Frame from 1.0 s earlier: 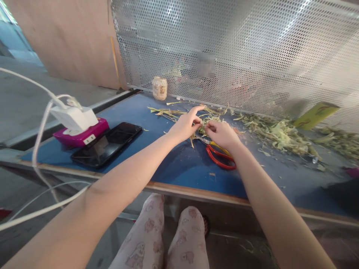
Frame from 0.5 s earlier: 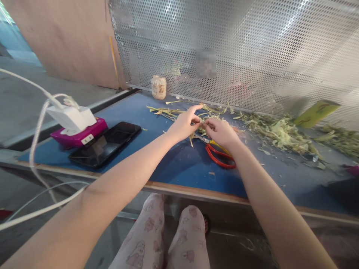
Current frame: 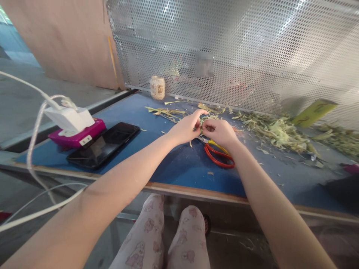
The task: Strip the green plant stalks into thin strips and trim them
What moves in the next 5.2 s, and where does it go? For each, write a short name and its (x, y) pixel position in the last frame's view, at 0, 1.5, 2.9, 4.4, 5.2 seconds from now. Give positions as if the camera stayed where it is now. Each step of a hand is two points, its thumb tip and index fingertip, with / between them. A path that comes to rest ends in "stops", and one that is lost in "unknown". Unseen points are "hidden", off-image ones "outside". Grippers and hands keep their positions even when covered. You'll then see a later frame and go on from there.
left hand: (199, 129)/(207, 115) (198, 128)/(204, 112) (200, 130)/(206, 105) (191, 118)/(190, 110) (191, 131)/(200, 105)

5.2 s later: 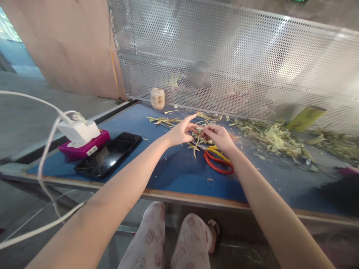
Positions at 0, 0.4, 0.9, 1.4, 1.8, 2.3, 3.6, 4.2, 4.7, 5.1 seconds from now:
bunch of thin green stalk strips: (194, 148) (194, 148) (192, 147) (205, 126) (199, 131) (197, 132) (198, 132) (199, 131) stops
left hand: (190, 139)/(198, 116) (188, 145)/(198, 123) (190, 146)/(198, 126) (189, 138)/(198, 116) (197, 140)/(200, 115) (197, 137)/(198, 111) (201, 136)/(191, 109) (200, 132)/(185, 109) (199, 131)/(187, 111) (201, 130)/(190, 110)
right hand: (203, 130)/(203, 136) (196, 139)/(195, 144) (194, 141)/(193, 146) (209, 124)/(204, 128) (202, 129)/(199, 133) (200, 133)/(201, 140) (201, 134)/(201, 138) stops

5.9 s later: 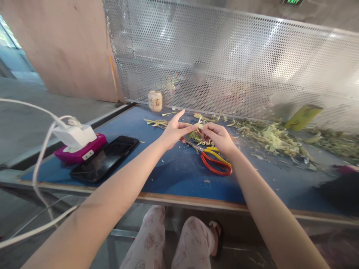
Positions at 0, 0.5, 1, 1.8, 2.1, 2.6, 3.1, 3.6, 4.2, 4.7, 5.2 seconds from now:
bunch of thin green stalk strips: (197, 126) (190, 125) (190, 125) (188, 126) (187, 126) (186, 125) (189, 125) (188, 124) (188, 125) (194, 133) (197, 131)
left hand: (196, 127)/(184, 110) (197, 128)/(180, 109) (197, 129)/(182, 111) (197, 129)/(180, 112) (197, 128)/(180, 112) (196, 131)/(181, 109) (197, 132)/(186, 107) (197, 129)/(188, 106) (195, 132)/(182, 107) (194, 137)/(196, 111) (198, 138)/(197, 111)
right hand: (201, 128)/(204, 137) (198, 131)/(199, 137) (198, 131)/(198, 134) (198, 132)/(197, 130) (199, 131)/(196, 123) (198, 131)/(195, 132) (194, 134)/(197, 134) (197, 132)/(196, 136) (200, 131)/(200, 134) (199, 133)/(201, 138) (201, 132)/(202, 137)

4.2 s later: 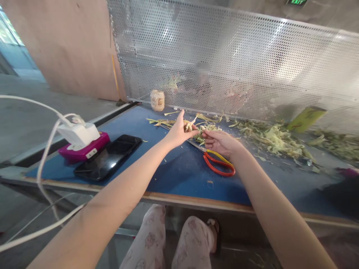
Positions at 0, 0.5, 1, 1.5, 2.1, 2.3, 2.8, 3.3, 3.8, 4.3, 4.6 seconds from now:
bunch of thin green stalk strips: (192, 126) (198, 133) (201, 132) (201, 131) (201, 133) stops
left hand: (198, 132)/(186, 107) (197, 137)/(200, 111) (201, 138)/(201, 111) (200, 133)/(198, 115) (201, 137)/(200, 110) (202, 138)/(200, 110) (204, 139)/(201, 109) (205, 134)/(200, 114) (205, 133)/(197, 113) (204, 137)/(197, 111) (205, 138)/(198, 111)
right hand: (204, 131)/(204, 135) (203, 134)/(204, 138) (205, 132)/(206, 137) (205, 132)/(206, 137) (205, 133)/(206, 138) (205, 133)/(209, 139) stops

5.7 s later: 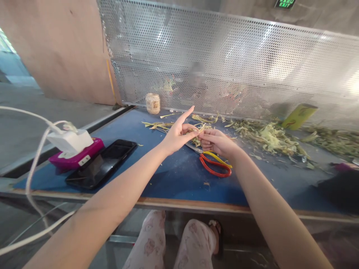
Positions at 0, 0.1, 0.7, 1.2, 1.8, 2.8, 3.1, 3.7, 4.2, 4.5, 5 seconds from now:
red and yellow handled scissors: (213, 161) (213, 161) (213, 161) (213, 161) (213, 161) (213, 161) (213, 161) (213, 161) (213, 161) (213, 161) (209, 155)
bunch of thin green stalk strips: (198, 132) (199, 130) (194, 128) (193, 129) (188, 133) (160, 111) (162, 111) (166, 112) (181, 122) (189, 129) (173, 114)
left hand: (200, 133)/(194, 107) (200, 132)/(192, 107) (194, 129)/(189, 117) (197, 132)/(190, 119) (193, 133)/(189, 123) (160, 114)/(160, 107) (161, 114)/(161, 108) (168, 114)/(164, 109) (184, 121)/(178, 113) (191, 131)/(190, 120) (172, 109)/(172, 103)
right hand: (199, 135)/(202, 139) (198, 135)/(201, 140) (200, 129)/(200, 134) (194, 136)/(194, 139) (196, 140)/(194, 144) (179, 134)/(174, 125) (177, 132)/(172, 127) (183, 116)/(182, 107) (192, 128)/(196, 120) (195, 127)/(196, 119) (210, 153)/(206, 148)

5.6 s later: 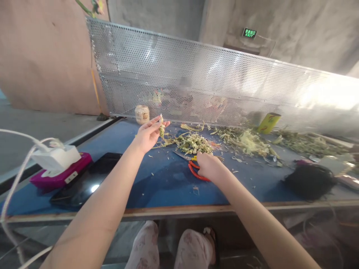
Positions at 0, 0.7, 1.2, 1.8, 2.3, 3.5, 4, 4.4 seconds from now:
red and yellow handled scissors: (195, 164) (189, 152) (190, 156) (192, 158) (195, 155) (194, 159) (192, 160) (192, 162)
bunch of thin green stalk strips: (162, 128) (159, 127) (162, 131) (162, 131) (172, 138) (172, 141) stops
left hand: (161, 124)/(161, 119) (157, 121)/(157, 117) (161, 123)/(165, 117) (163, 125)/(167, 117) (173, 137)/(174, 126) (175, 140)/(175, 131) stops
right hand: (204, 170)/(199, 160) (185, 156)/(193, 151) (184, 161)/(192, 154) (185, 160)/(193, 159) (188, 157)/(196, 158) (187, 162)/(195, 157) (187, 163)/(194, 159) (186, 164)/(193, 161)

